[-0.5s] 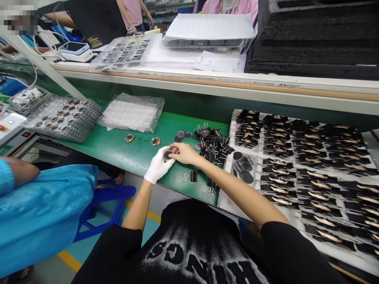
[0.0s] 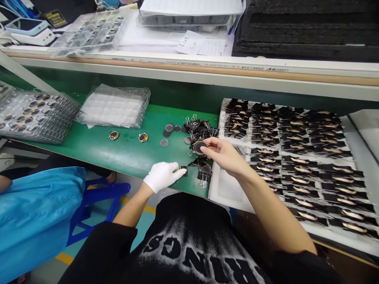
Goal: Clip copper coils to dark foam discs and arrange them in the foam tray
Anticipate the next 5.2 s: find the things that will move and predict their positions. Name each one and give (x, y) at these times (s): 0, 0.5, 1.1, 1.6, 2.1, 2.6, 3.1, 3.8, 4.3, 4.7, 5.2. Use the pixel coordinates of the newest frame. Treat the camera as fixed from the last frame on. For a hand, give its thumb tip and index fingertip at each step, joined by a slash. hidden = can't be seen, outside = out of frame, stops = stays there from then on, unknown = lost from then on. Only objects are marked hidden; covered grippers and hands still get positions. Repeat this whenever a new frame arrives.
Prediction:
copper ring coil: (199, 148) (210, 159) (224, 147) (220, 151) (225, 150) (231, 149) (213, 163) (211, 162) (206, 168) (207, 166) (215, 158)
dark foam disc: (200, 148) (209, 161) (222, 149) (218, 154) (223, 152) (229, 150) (212, 163) (209, 162) (204, 168) (205, 167) (212, 159)
black binder clip: (184, 170) (197, 159) (204, 156) (206, 158) (212, 156) (226, 158) (214, 173) hidden hidden hidden hidden
black binder clip: hidden hidden hidden hidden hidden (200, 162) (193, 161) (186, 164) (184, 156) (184, 156) hidden
left hand: (182, 169)/(173, 173) (199, 156)/(191, 159) (196, 156)/(193, 163) (200, 160)/(196, 166) (191, 148)/(191, 155) (195, 165)/(193, 161) (190, 161)/(185, 163) (184, 159)/(179, 161) (185, 155)/(184, 154) (180, 146)/(179, 148) (201, 150)/(198, 151)
right hand: (198, 148)/(198, 147) (212, 161)/(209, 156) (224, 149)/(221, 146) (219, 155)/(215, 150) (225, 152)/(222, 147) (230, 146)/(225, 149) (208, 164)/(205, 167) (205, 163)/(201, 164) (201, 171)/(200, 174) (201, 169)/(196, 169) (211, 160)/(205, 160)

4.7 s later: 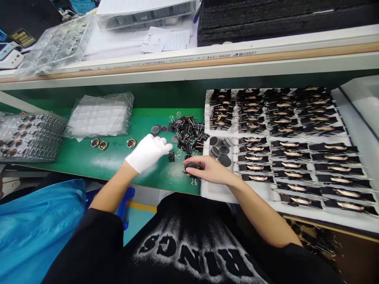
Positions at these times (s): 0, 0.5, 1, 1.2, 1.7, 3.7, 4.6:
copper ring coil: (192, 166) (196, 157) (195, 161) (201, 156) (194, 153) (202, 149) (270, 196)
dark foam disc: (192, 166) (196, 157) (195, 162) (201, 156) (194, 156) (202, 152) (268, 199)
black binder clip: hidden (188, 151) (187, 154) (186, 150) (184, 148) hidden (257, 192)
left hand: (165, 148)/(165, 150) (183, 150)/(182, 151) (183, 154)/(183, 152) (180, 150)/(182, 148) (172, 130)/(181, 135) unknown
right hand: (186, 170)/(183, 169) (191, 160)/(187, 160) (191, 166)/(187, 163) (194, 161)/(190, 158) (190, 157)/(186, 154) (200, 152)/(199, 156) (280, 205)/(289, 188)

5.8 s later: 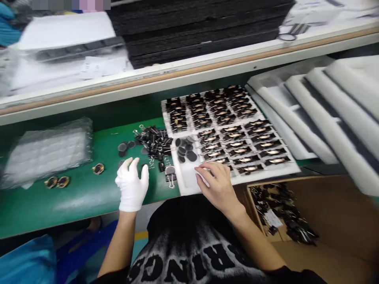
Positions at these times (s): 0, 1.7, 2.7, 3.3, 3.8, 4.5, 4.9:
copper ring coil: (98, 169) (98, 169) (98, 169) (98, 169) (98, 169) (106, 171) (120, 170)
dark foam disc: hidden hidden hidden hidden (184, 156) (171, 163) (156, 160)
left hand: (145, 167)/(138, 159) (139, 178)/(133, 171) (133, 149)/(135, 142) (130, 151)/(133, 152) (121, 153)/(126, 155) (110, 173)/(101, 168) (118, 168)/(117, 164)
right hand: (201, 173)/(196, 168) (189, 142)/(179, 142) (191, 155)/(179, 151) (186, 154)/(174, 149) (183, 159)/(181, 155) (170, 166)/(168, 160) (156, 165)/(152, 158)

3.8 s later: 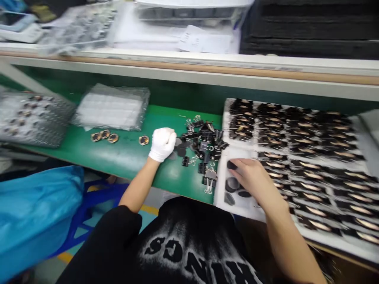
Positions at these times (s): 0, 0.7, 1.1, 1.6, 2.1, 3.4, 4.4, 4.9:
copper ring coil: (143, 140) (146, 142) (159, 148) (209, 163) (211, 169) (220, 168) (219, 175) (233, 159)
dark foam disc: (232, 165) (226, 169) (213, 159) (210, 162) (211, 170) (215, 168) (215, 176) (228, 158)
black binder clip: hidden hidden hidden hidden hidden (189, 125) (206, 168) (216, 158)
left hand: (172, 134)/(173, 137) (151, 146)/(144, 138) (160, 146)/(160, 141) (205, 155)/(209, 149) (204, 162)/(206, 145) (196, 132)/(193, 121) (206, 175)/(192, 167) (203, 161)/(199, 165)
right hand: (230, 168)/(227, 162) (223, 172)/(223, 164) (211, 165)/(208, 154) (217, 171)/(208, 162) (210, 170)/(206, 164) (217, 167)/(213, 162) (213, 179)/(208, 174) (234, 157)/(228, 153)

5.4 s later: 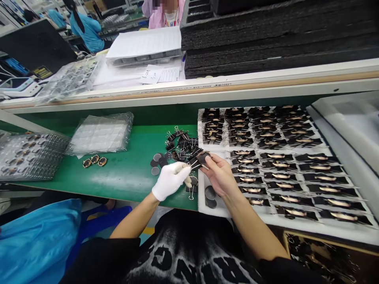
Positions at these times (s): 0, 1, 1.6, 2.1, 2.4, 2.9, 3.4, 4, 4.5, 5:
copper ring coil: (203, 158) (202, 166) (195, 174) (195, 178) (201, 175) (205, 176) (205, 178) (225, 171) (225, 177) (213, 147)
dark foam disc: (203, 159) (203, 166) (196, 175) (195, 179) (201, 176) (205, 177) (205, 179) (225, 172) (225, 178) (213, 149)
black binder clip: (195, 163) (203, 175) hidden hidden hidden hidden hidden (238, 175) (237, 179) (222, 148)
black binder clip: hidden hidden (187, 168) (187, 174) (183, 169) (194, 168) (196, 171) (217, 167) (217, 175) (206, 146)
left hand: (191, 167)/(191, 172) (165, 144)/(162, 154) (180, 175)/(179, 165) (183, 171)/(183, 161) (171, 163)/(174, 155) (184, 160)/(187, 158) (190, 165)/(192, 160) (217, 165)/(216, 164) (217, 172)/(218, 174) (207, 149)/(205, 143)
right hand: (206, 156)/(203, 156) (201, 161)/(195, 160) (191, 176)/(187, 175) (190, 178)/(186, 176) (195, 174)/(192, 171) (194, 176)/(193, 172) (197, 178)/(196, 176) (226, 179)/(243, 157) (226, 180)/(231, 169) (238, 184)/(241, 172)

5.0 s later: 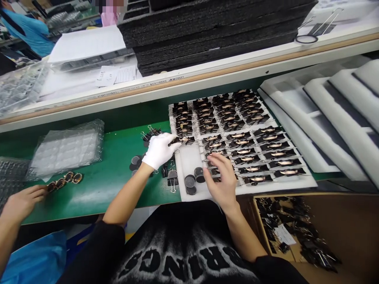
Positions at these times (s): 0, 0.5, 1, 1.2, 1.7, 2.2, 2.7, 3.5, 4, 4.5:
copper ring coil: (77, 178) (77, 178) (77, 178) (77, 178) (77, 178) (77, 178) (86, 181) (139, 176) (154, 178) (165, 175)
dark foam disc: (199, 172) (199, 172) (199, 172) (199, 172) (197, 173) (171, 177) (162, 180) (146, 176) (157, 178) (169, 174)
left hand: (179, 144)/(177, 138) (183, 146)/(181, 140) (173, 151)/(170, 143) (168, 153)/(167, 149) (125, 155)/(130, 150) (105, 172)/(99, 165) (93, 179)/(85, 178) (134, 173)/(139, 168) (157, 181)/(155, 164) (152, 180)/(144, 178)
right hand: (207, 168)/(207, 157) (206, 170)/(200, 163) (192, 142)/(187, 142) (198, 157)/(191, 156) (206, 175)/(199, 181) (171, 180)/(168, 176) (161, 183)/(158, 180) (153, 181)/(144, 182) (160, 181)/(154, 170) (165, 174)/(166, 174)

